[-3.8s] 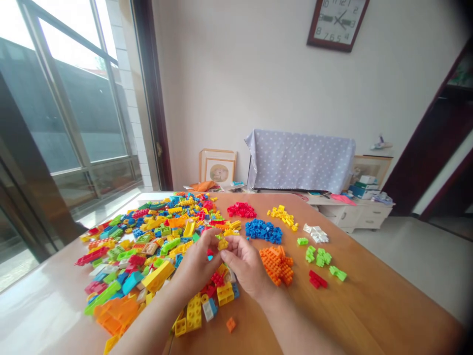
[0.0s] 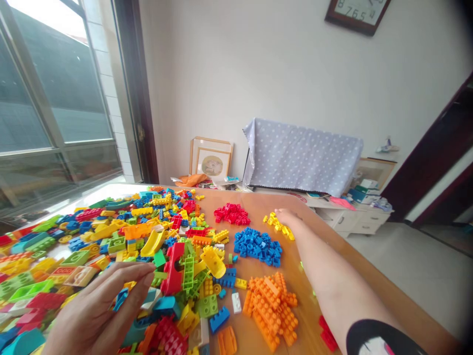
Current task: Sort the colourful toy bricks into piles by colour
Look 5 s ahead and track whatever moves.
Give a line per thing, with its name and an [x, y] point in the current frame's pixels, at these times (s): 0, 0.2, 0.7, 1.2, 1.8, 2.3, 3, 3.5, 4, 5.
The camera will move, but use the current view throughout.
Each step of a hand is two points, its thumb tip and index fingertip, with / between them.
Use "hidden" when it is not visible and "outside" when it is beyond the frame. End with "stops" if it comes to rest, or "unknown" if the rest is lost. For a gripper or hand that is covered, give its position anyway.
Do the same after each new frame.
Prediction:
left hand: [145, 292]/[150, 273] [147, 290]/[151, 272] [151, 290]/[155, 279] [175, 309]/[188, 280] [156, 285]/[165, 263] [158, 287]/[166, 262] stops

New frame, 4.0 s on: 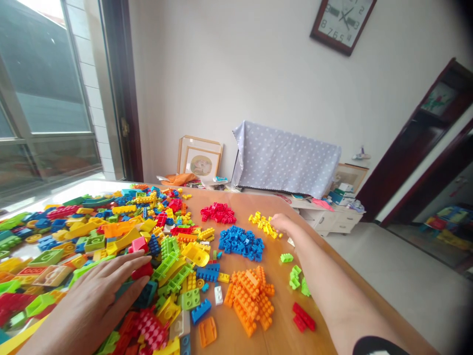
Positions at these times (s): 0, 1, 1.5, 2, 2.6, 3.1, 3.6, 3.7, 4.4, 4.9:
wide yellow studded brick: [169, 349] [169, 349] [169, 349] [169, 349] [169, 349] [169, 349] [169, 349] [169, 349] outside [170, 341]
left hand: [143, 284]/[151, 261] [143, 283]/[151, 261] [142, 284]/[151, 261] [144, 283]/[151, 261] [143, 284]/[148, 259] [109, 272]/[115, 261] [93, 265]/[103, 255] [104, 267]/[115, 256] [136, 280]/[145, 268] [156, 302]/[163, 289]
right hand: [267, 226]/[271, 226] [269, 222]/[269, 222] [267, 219]/[269, 218] [267, 221]/[270, 224] [258, 222]/[261, 224] [211, 209]/[212, 211] [206, 279]/[207, 275] [202, 288]/[203, 284] outside/[170, 354] outside/[181, 337]

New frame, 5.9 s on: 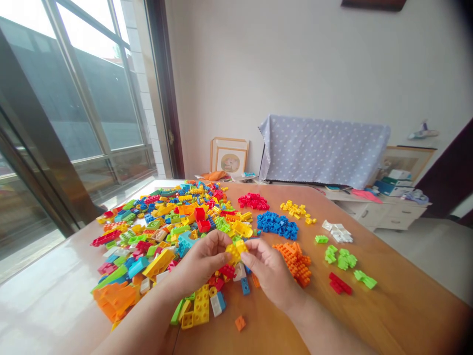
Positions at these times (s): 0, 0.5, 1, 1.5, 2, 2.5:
wide yellow studded brick: [236, 250] [238, 257] [245, 254] [236, 280] [232, 288] [232, 288]
left hand: [233, 256]/[230, 249] [234, 262]/[232, 254] [212, 235]/[211, 234] [215, 256]/[218, 247] [198, 238]/[201, 233] [204, 244]/[204, 240]
right hand: [245, 253]/[242, 249] [237, 263]/[237, 255] [245, 260]/[243, 248] [238, 283]/[234, 271] [238, 276]/[235, 268] [237, 273]/[232, 274]

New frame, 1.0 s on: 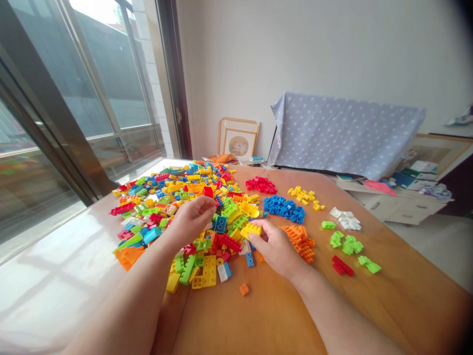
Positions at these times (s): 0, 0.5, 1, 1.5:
wide yellow studded brick: [251, 231] [241, 253] [237, 259] [237, 259]
left hand: [219, 211]/[218, 211] [222, 231]/[225, 224] [206, 214]/[209, 210] [211, 220]/[211, 216]
right hand: [250, 236]/[249, 226] [243, 256]/[239, 245] [243, 250]/[240, 243] [242, 247]/[238, 247]

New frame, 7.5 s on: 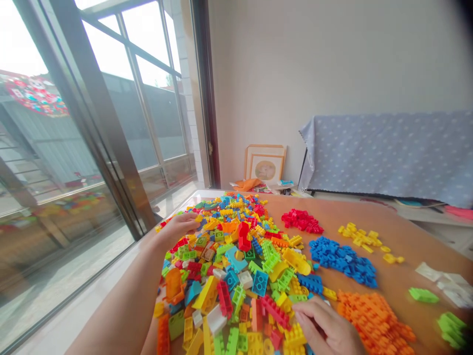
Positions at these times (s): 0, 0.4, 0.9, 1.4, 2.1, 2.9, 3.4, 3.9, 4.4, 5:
small blue brick: hidden hidden [271, 281] [272, 287] [278, 288] [284, 290] [309, 277] [304, 281] [290, 299] [343, 270]
small blue brick: hidden hidden hidden hidden hidden hidden hidden [259, 258] [284, 285] [337, 261]
left hand: [201, 224]/[201, 223] [226, 237]/[224, 231] [269, 284]/[268, 274] [269, 278]/[265, 278] [260, 266]/[257, 259] [247, 254]/[245, 249] [236, 250]/[237, 242] [258, 266]/[256, 262] [282, 290]/[279, 289] [270, 273]/[265, 270]
right hand: [300, 319]/[293, 316] [303, 304]/[295, 303] [289, 269]/[278, 267] [283, 283]/[279, 275] [282, 294]/[283, 276] [288, 286]/[285, 275] [314, 271]/[313, 264] [308, 276]/[307, 271] [293, 289]/[288, 279] [356, 267]/[348, 254]

